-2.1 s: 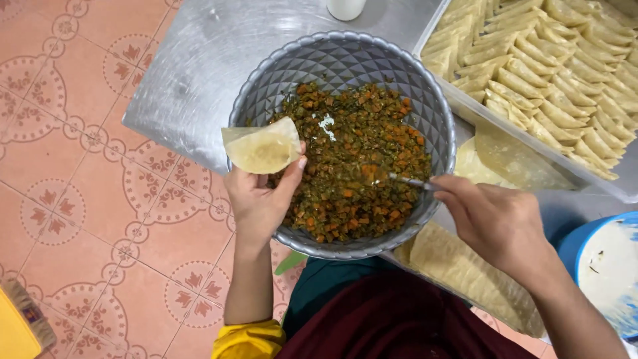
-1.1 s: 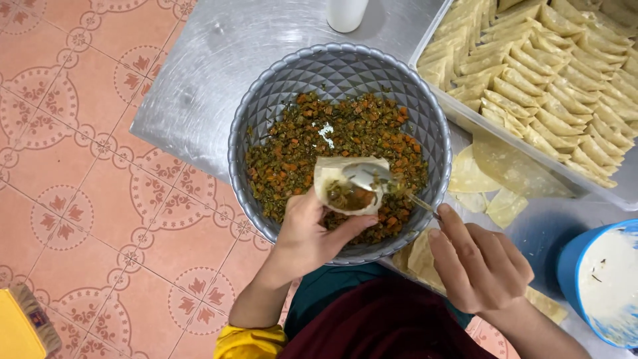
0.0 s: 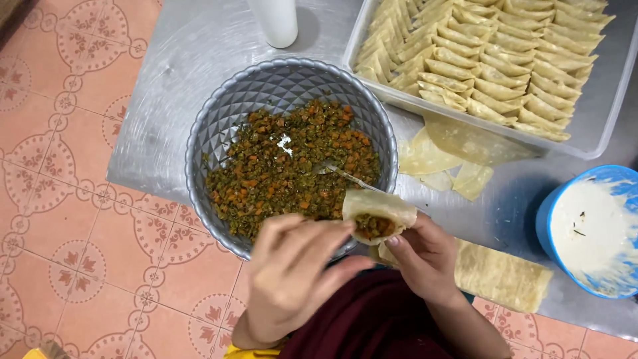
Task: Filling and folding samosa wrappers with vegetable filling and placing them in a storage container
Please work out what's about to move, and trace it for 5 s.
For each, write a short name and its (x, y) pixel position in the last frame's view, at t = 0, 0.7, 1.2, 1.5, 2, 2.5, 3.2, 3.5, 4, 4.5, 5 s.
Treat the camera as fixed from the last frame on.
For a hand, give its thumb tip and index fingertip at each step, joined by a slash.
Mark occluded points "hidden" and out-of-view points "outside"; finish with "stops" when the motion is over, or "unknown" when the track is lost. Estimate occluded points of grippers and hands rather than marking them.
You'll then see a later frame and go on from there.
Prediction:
samosa pastry wrapper: (378, 216) (379, 213) (385, 217) (376, 214) (348, 225) (369, 220) (406, 289) (395, 285) (393, 265) (391, 253) (379, 262)
left hand: (367, 254)/(345, 224) (371, 232)/(391, 223) (380, 242)/(363, 220) (374, 237)/(383, 239) (358, 261)/(347, 251) (364, 237)/(367, 226) (378, 289)/(389, 281) (365, 290)/(369, 287) (385, 316)/(368, 267) (368, 246)/(365, 238) (378, 249)/(376, 226)
right hand: (391, 238)/(390, 215) (390, 239)/(383, 216) (393, 230)/(397, 219) (390, 238)/(398, 218) (399, 249)/(395, 194) (380, 254)/(410, 206) (412, 241)/(403, 215) (406, 279)/(396, 241) (397, 273)/(396, 227) (394, 275)/(401, 215) (385, 265)/(377, 231)

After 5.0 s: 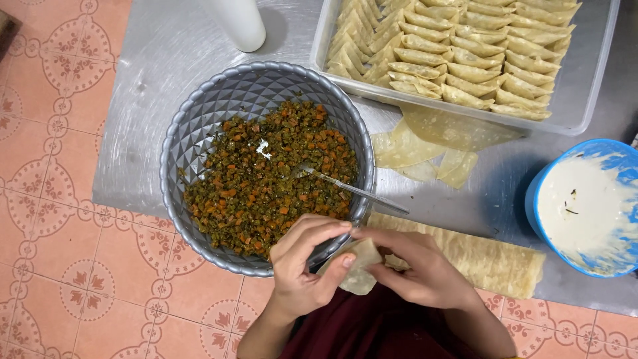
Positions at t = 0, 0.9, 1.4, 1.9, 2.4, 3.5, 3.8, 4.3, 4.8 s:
samosa pastry wrapper: (357, 264) (366, 259) (375, 259) (374, 258) (376, 258) (430, 229) (457, 242) (492, 270) (477, 274)
left hand: (351, 253)/(349, 229) (355, 254)/(349, 243) (378, 273)/(369, 256) (379, 272)/(370, 251) (380, 275)/(372, 246) (428, 251)/(418, 216) (461, 262)/(461, 220) (467, 288)/(472, 244) (465, 295)/(467, 243)
right hand: (368, 265)/(356, 232) (371, 263)/(367, 232) (384, 262)/(380, 236) (389, 257)/(382, 240) (391, 257)/(379, 239) outside (626, 312)/(502, 262) outside/(501, 251) (608, 355)/(516, 293)

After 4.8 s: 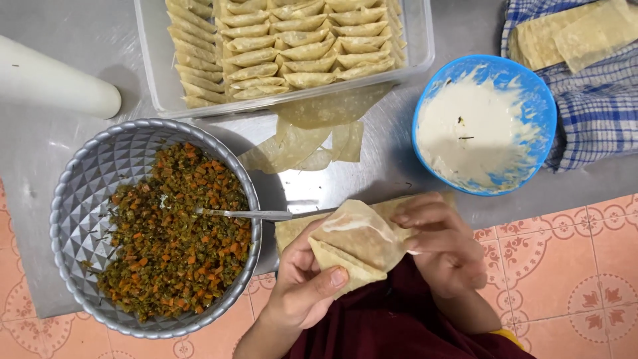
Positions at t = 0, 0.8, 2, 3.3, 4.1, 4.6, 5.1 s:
samosa pastry wrapper: (357, 248) (322, 221) (342, 242) (338, 241) (343, 241) (344, 245) (346, 249)
left hand: (342, 277)/(347, 219) (320, 244)/(308, 196) (324, 249)/(334, 234) (337, 255)/(326, 219) (333, 252)/(334, 241) (337, 255)/(336, 246) (338, 258)/(336, 250)
right hand: (483, 279)/(405, 248) (358, 284)/(355, 248) (363, 242)/(384, 207) (362, 251)/(378, 229) (373, 241)/(369, 223) (382, 239)/(374, 226) (388, 240)/(375, 228)

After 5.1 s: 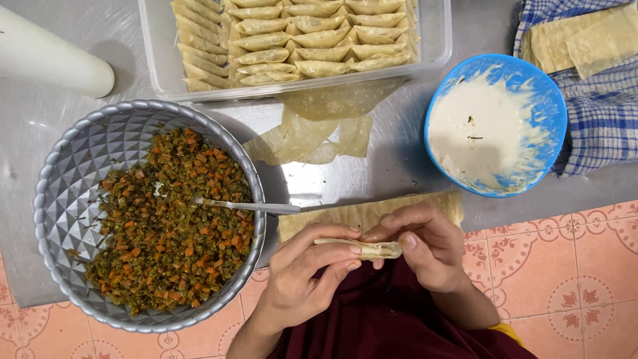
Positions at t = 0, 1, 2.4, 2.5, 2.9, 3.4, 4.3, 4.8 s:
samosa pastry wrapper: (362, 248) (363, 262) (366, 250) (364, 248) (368, 244) stops
left hand: (354, 258)/(354, 250) (356, 267)/(359, 264) (371, 261)/(375, 257) (369, 259)/(374, 256) (355, 251)/(366, 254) (358, 248)/(366, 251) (357, 246)/(368, 251) (363, 250)/(366, 246)
right hand: (405, 241)/(390, 227) (396, 265)/(386, 227) (401, 252)/(394, 226) (396, 251)/(392, 225) (394, 251)/(389, 241) (389, 253)/(381, 236) (382, 252)/(375, 232) (376, 247)/(374, 235)

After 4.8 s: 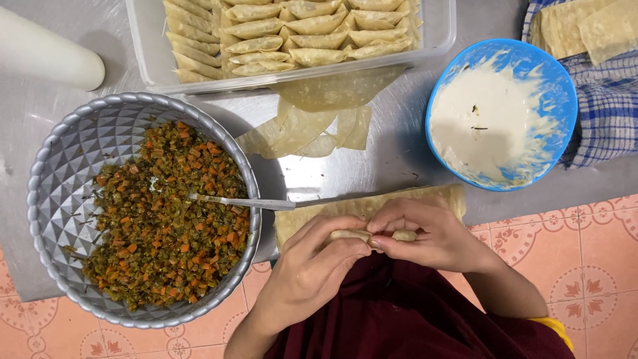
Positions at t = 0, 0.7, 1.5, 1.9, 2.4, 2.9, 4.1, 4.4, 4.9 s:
samosa pastry wrapper: (365, 237) (362, 241) (362, 239) (356, 237) (337, 244) (253, 309) (193, 312) (242, 295) (318, 295)
left hand: (361, 248)/(365, 245) (356, 248)/(363, 250) (356, 249)/(361, 250) (345, 248)/(348, 242) (333, 250)/(311, 239) (263, 311)/(242, 286) (203, 307)/(190, 295) (256, 286)/(244, 280) (332, 297)/(322, 276)
right hand: (375, 243)/(373, 231) (370, 250)/(367, 234) (369, 246)/(371, 237) (381, 235)/(374, 225) (364, 248)/(365, 233) (322, 250)/(303, 221) (421, 183)/(437, 153) (498, 160)/(495, 167) (456, 316)/(380, 290)

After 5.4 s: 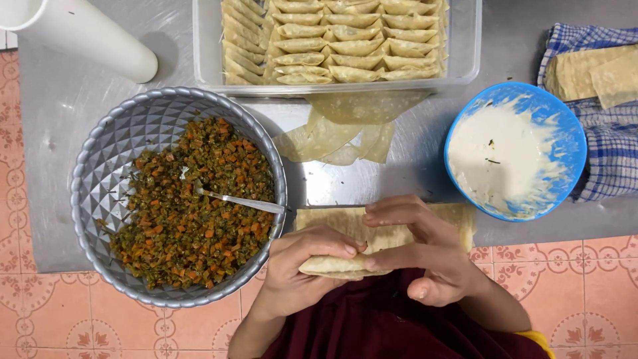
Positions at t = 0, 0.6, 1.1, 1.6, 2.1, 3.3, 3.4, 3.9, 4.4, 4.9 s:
samosa pastry wrapper: (342, 266) (323, 262) (317, 266) (339, 255) (365, 230) outside outside stops
left hand: (360, 277)/(352, 253) (339, 273)/(326, 251) (341, 274)/(326, 252) (358, 254)/(343, 234) (370, 231)/(369, 206) outside outside (294, 62)/(302, 83) (349, 248)/(342, 212) (341, 244)/(331, 245)
right hand: (414, 291)/(368, 264) (413, 281)/(397, 249) (351, 267)/(362, 263) (384, 251)/(396, 218) (392, 234)/(388, 224) (345, 223)/(340, 209) (344, 224)/(341, 211) (351, 227)/(349, 218) (364, 247)/(368, 219) (379, 234)/(397, 204)

